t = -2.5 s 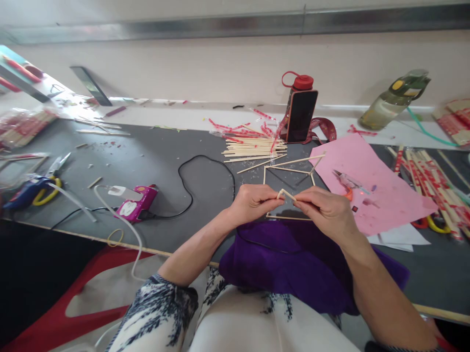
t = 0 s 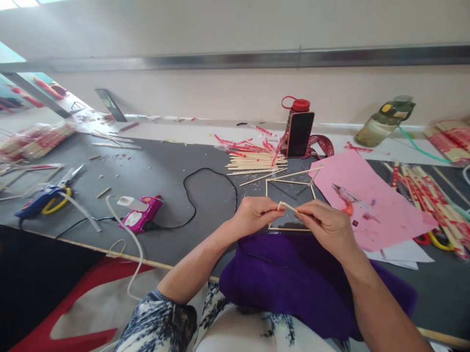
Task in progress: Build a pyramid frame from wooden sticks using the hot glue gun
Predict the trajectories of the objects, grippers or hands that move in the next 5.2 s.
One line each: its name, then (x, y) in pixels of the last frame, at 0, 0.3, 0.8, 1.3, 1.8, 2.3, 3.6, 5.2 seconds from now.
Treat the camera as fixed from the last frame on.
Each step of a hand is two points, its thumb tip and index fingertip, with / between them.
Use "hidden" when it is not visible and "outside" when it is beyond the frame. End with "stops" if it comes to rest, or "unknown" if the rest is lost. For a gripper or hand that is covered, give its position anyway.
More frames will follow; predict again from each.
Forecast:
left hand: (284, 214)/(287, 214) (285, 215)/(287, 213) (285, 216)/(287, 213) (284, 214)/(287, 213) (284, 215)/(285, 216) (285, 215)/(287, 214) (286, 217)/(284, 214) (270, 218)/(270, 219)

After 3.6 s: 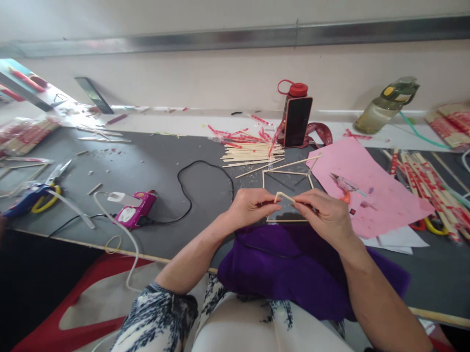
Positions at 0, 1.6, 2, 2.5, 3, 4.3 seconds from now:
left hand: (281, 208)/(280, 205) (266, 210)/(267, 210) (268, 223)/(273, 206) (274, 224)/(273, 208) (271, 220)/(273, 209) (271, 223)/(273, 215)

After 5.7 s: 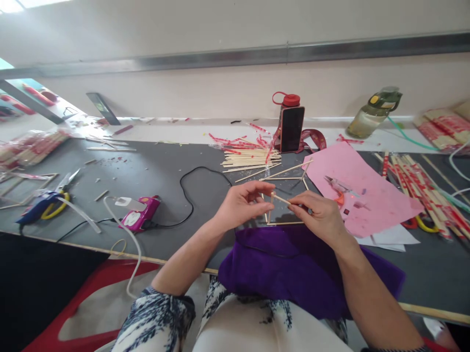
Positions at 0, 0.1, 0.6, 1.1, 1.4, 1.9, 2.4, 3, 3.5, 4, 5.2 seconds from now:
thin wooden stick: (264, 206) (265, 208) (271, 209) stops
left hand: (273, 207)/(272, 188) (277, 206)/(275, 191) (279, 204)/(276, 201) (281, 204)/(277, 202) (282, 204)/(278, 203) (283, 204)/(277, 203) (282, 205)/(277, 204) (282, 205)/(280, 204) (281, 205)/(279, 205) (280, 206)/(281, 202) (278, 211)/(279, 206)

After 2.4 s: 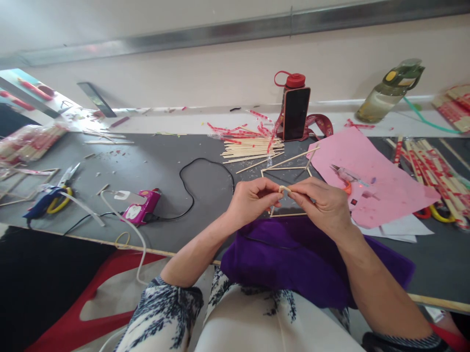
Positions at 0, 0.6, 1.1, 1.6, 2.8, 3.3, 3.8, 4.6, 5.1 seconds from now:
left hand: (285, 196)/(280, 195) (285, 196)/(282, 195) (284, 196)/(282, 196) (283, 198)/(284, 193) (281, 203)/(282, 197) (279, 200)/(279, 196) (277, 202)/(279, 198) stops
right hand: (293, 194)/(285, 192) (293, 194)/(285, 191) (293, 195)/(285, 193) (294, 196)/(288, 190) (295, 195)/(290, 188) (334, 180)/(323, 175) (341, 192)/(333, 186) (321, 207)/(314, 202) (325, 217)/(320, 212)

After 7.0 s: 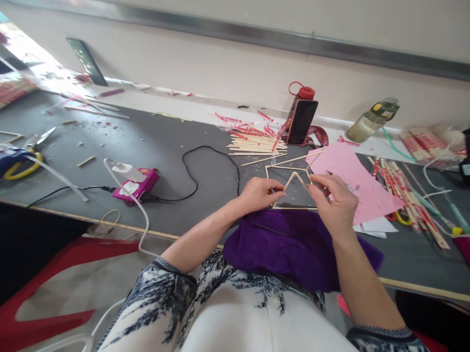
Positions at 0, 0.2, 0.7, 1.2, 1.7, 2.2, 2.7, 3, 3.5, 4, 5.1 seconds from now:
right hand: (311, 188)/(308, 181) (297, 205)/(293, 205) (283, 208)/(281, 207) (282, 206)/(281, 208) (280, 204)/(281, 206) (281, 205)/(280, 206) (282, 205)/(281, 207) (281, 204)/(281, 206) (281, 204)/(280, 205) (282, 204)/(280, 206) (288, 226)/(286, 221)

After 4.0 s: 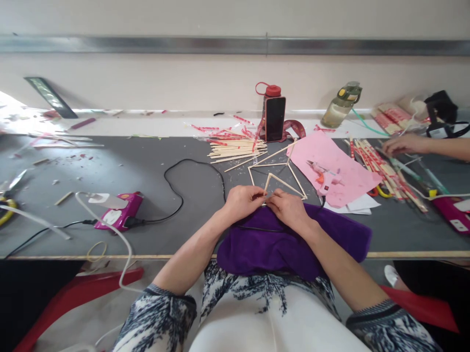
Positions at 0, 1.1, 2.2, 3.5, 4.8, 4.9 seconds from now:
right hand: (268, 202)/(268, 204) (276, 223)/(275, 218) (276, 217)/(276, 215) (275, 216)/(276, 213) (288, 218)/(286, 215) (300, 217)/(296, 215)

